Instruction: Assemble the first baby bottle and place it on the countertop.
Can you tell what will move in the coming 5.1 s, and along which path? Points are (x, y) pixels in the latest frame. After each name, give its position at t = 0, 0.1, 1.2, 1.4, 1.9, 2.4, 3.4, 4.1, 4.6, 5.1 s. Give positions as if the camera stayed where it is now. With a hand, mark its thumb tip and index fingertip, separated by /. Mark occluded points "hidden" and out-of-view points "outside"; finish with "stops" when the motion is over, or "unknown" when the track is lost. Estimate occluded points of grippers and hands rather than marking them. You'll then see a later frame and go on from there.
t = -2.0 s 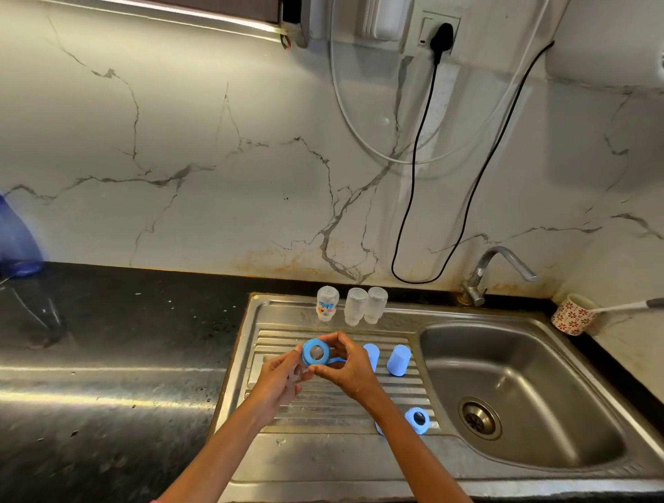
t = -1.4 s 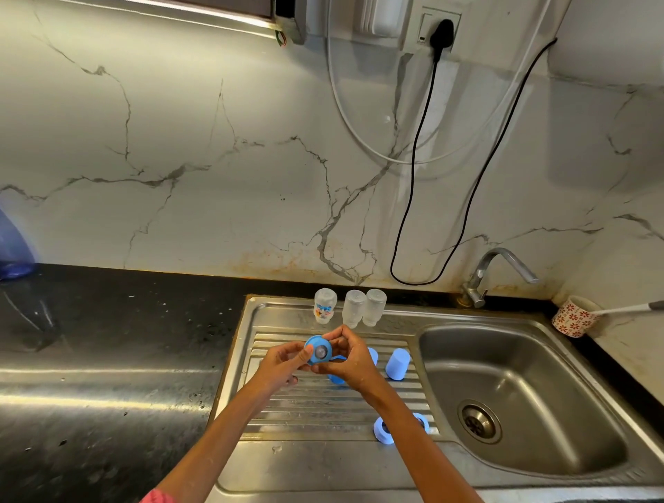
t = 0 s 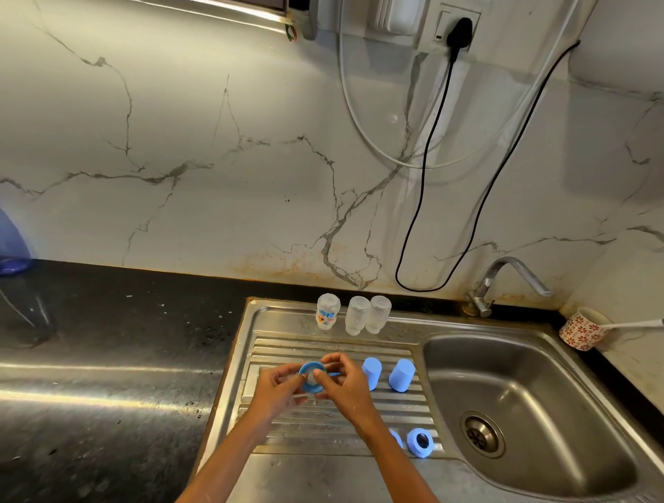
bright blue bottle collar ring: (313, 376) (313, 380) (316, 374) (318, 374) (322, 368) (329, 370) (328, 365) (325, 371) (331, 348) (344, 334)
clear silicone nipple: (313, 376) (313, 380) (314, 375) (318, 375) (321, 368) (326, 370) (328, 365) (330, 347) (331, 336) (349, 328)
left hand: (306, 376)/(311, 369) (306, 379)/(311, 371) (310, 371)/(310, 365) (312, 378)/(313, 366) (320, 365)/(319, 356) (328, 366)/(326, 361) (325, 367)/(325, 355) (313, 365)/(320, 350) (289, 345)/(290, 341) (337, 315)/(320, 291)
right hand: (315, 371)/(321, 362) (313, 370)/(318, 363) (310, 382)/(322, 371) (317, 382)/(324, 374) (324, 364)/(325, 365) (332, 368)/(334, 368) (325, 369)/(335, 353) (324, 354)/(331, 351) (315, 353)/(329, 327) (336, 339)/(345, 327)

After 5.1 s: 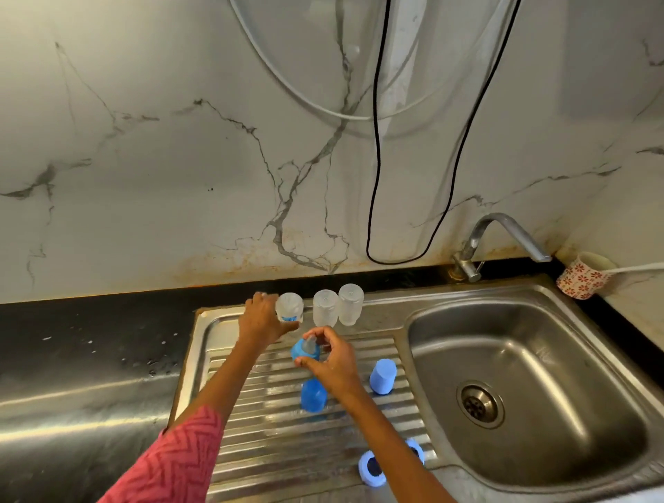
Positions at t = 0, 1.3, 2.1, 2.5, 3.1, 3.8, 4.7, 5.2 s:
bright blue bottle collar ring: (305, 352) (236, 420) (227, 440) (241, 417) (227, 431) (198, 450) (95, 462) (101, 472)
clear silicone nipple: (310, 343) hidden hidden hidden hidden (206, 454) (90, 458) (90, 463)
baby bottle with cartoon print: (289, 309) (195, 419) (187, 436) (212, 405) (204, 413) (189, 422) (114, 470) (122, 476)
left hand: (299, 321)/(276, 294) (183, 429)/(213, 411) (150, 440)/(202, 399) (181, 389)/(209, 396) (181, 388)/(211, 402) (166, 395)/(195, 407) outside/(25, 497) (93, 485)/(65, 480)
right hand: (296, 360)/(305, 342) (231, 397)/(243, 393) (228, 421)/(247, 423) (238, 412)/(247, 395) (214, 406)/(235, 398) (185, 432)/(212, 411) (83, 473)/(122, 432) (128, 459)/(153, 418)

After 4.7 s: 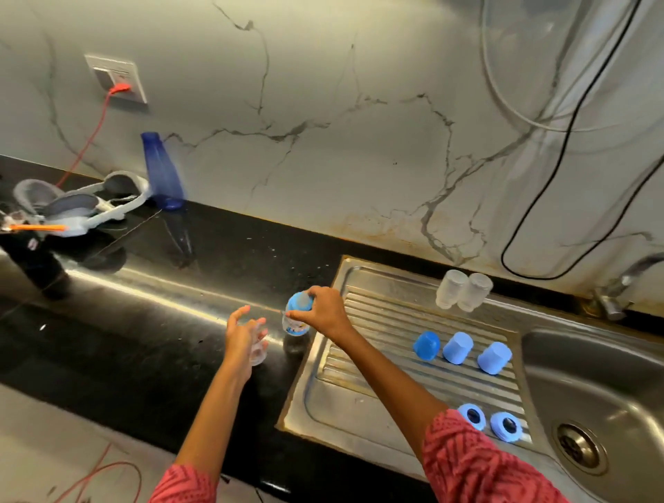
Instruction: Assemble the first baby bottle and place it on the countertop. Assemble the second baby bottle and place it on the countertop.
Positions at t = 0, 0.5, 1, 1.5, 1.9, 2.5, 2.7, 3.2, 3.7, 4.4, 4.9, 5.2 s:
periwinkle bottle collar ring: (471, 417) (471, 417) (471, 417) (471, 417) (471, 417) (471, 417) (472, 412) (489, 335) (511, 334) stops
clear silicone nipple: hidden hidden hidden (427, 345) (408, 347) (502, 369) (524, 374) (508, 332) (518, 333) (509, 334) stops
clear silicone nipple: hidden hidden hidden hidden hidden hidden hidden (469, 370) (492, 375) hidden hidden hidden
left hand: (257, 324)/(252, 311) (302, 314)/(291, 303) (412, 347)/(399, 323) (395, 352)/(377, 331) (375, 354)/(358, 337) (492, 399)/(480, 395) (482, 424)/(473, 395) (472, 328)/(489, 335) (502, 326)/(511, 334) (501, 333)/(502, 340) (509, 338)/(515, 337) (504, 337)/(506, 338)
right hand: (286, 311)/(305, 302) (310, 316)/(324, 302) (433, 341)/(426, 345) (421, 346)/(418, 339) (411, 354)/(399, 344) (492, 374)/(496, 363) (514, 379)/(520, 369) (506, 335)/(502, 325) (505, 334)/(522, 328) (507, 342)/(511, 329) (512, 336)/(511, 328) (506, 334)/(513, 330)

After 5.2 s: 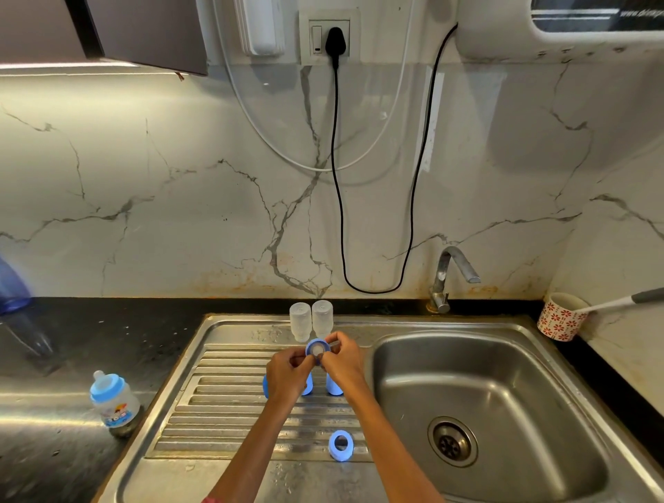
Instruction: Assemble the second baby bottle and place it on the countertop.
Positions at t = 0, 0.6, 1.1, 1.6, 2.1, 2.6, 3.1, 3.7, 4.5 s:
periwinkle bottle collar ring: (317, 349) (320, 357) (319, 366) (308, 377) (267, 342) (230, 337) (218, 330) (214, 331) (234, 297)
clear silicone nipple: (317, 351) (319, 359) (318, 367) (306, 378) (265, 341) (225, 335) hidden hidden hidden
plain translucent baby bottle: (300, 320) (300, 320) (300, 320) (300, 320) (300, 320) (298, 327) (271, 319) (237, 344) (249, 324)
clear silicone nipple: hidden hidden hidden hidden (244, 379) (214, 371) (212, 367) (206, 375) (217, 342)
left hand: (312, 356)/(314, 357) (313, 358)/(311, 354) (312, 363)/(309, 361) (306, 379)/(297, 372) (261, 333)/(268, 350) (223, 331)/(236, 343) (214, 325)/(227, 339) (213, 326)/(225, 336) (230, 285)/(251, 292)
right hand: (316, 352)/(321, 347) (319, 356)/(321, 354) (317, 360)/(323, 361) (309, 357)/(307, 371) (271, 322)/(269, 335) (301, 326)/(291, 305) (268, 327)/(281, 303) (230, 361)/(245, 325) (236, 318)/(262, 308)

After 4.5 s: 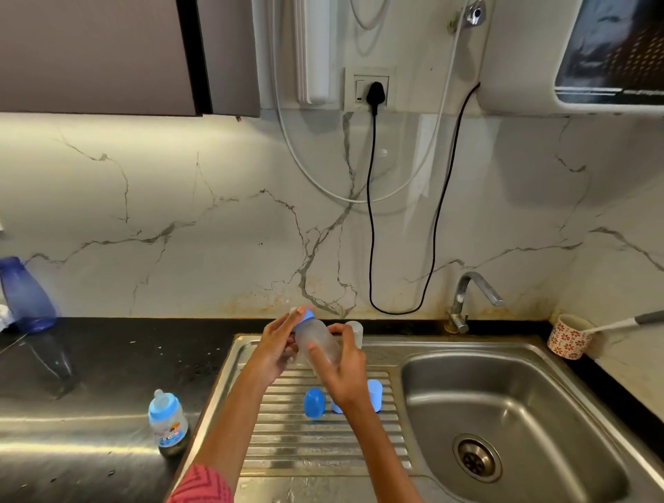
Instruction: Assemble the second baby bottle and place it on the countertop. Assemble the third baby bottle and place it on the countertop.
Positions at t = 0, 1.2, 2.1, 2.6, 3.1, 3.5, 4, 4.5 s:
periwinkle bottle collar ring: (303, 318) (288, 348) (190, 369) stops
clear silicone nipple: hidden (287, 332) (187, 359) stops
plain translucent baby bottle: (319, 343) (290, 385) (192, 387) stops
periwinkle bottle collar ring: (385, 459) (385, 459) (385, 459) (385, 459) (385, 459) (395, 451) (385, 387) (392, 364)
clear silicone nipple: (289, 360) hidden (84, 488) (242, 444) (356, 413) (432, 388) (413, 376) (402, 364)
left hand: (304, 307)/(313, 314) (289, 338)/(293, 346) (101, 433)/(108, 439) (181, 366)/(185, 367) (374, 423)/(371, 405) (395, 444)/(403, 438) (379, 378)/(387, 381) (386, 358)/(393, 351)
right hand: (312, 338)/(325, 328) (275, 382)/(289, 359) (177, 395)/(192, 370) (223, 367)/(222, 376) (389, 387)/(388, 394) (426, 384)/(429, 380) (403, 372)/(408, 378) (397, 364)/(404, 359)

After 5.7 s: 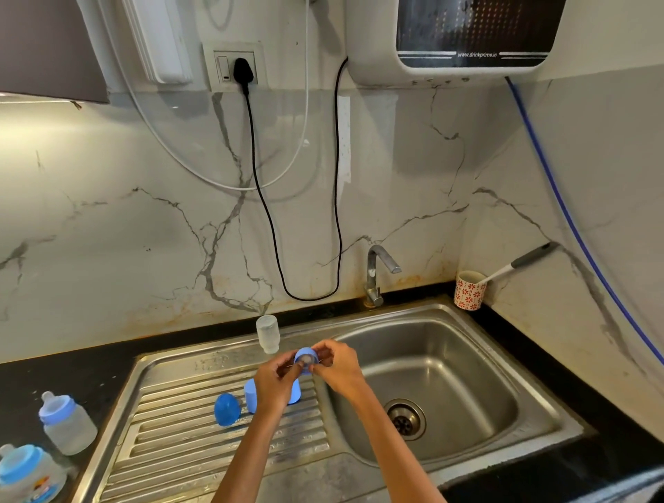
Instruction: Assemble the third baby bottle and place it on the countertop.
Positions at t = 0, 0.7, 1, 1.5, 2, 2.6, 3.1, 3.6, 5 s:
periwinkle bottle collar ring: (306, 359) (304, 365) (301, 373) (295, 374) (295, 371) (279, 388) (237, 445) (224, 458) (186, 377)
clear silicone nipple: (306, 361) (304, 366) (301, 375) (294, 377) (295, 373) (279, 390) (253, 445) (237, 454) (193, 370)
left hand: (302, 361)/(301, 354) (301, 371)/(297, 360) (296, 379)/(293, 374) (289, 371)/(288, 360) (291, 371)/(290, 363) (274, 390)/(274, 379) (236, 450)/(240, 434) (215, 443)/(230, 439) (186, 376)/(196, 366)
right hand: (306, 367)/(308, 352) (303, 369)/(305, 358) (303, 382)/(300, 369) (297, 377)/(293, 360) (302, 372)/(298, 364) (284, 393)/(282, 382) (250, 431)/(249, 418) (227, 458)/(233, 454) (202, 360)/(199, 357)

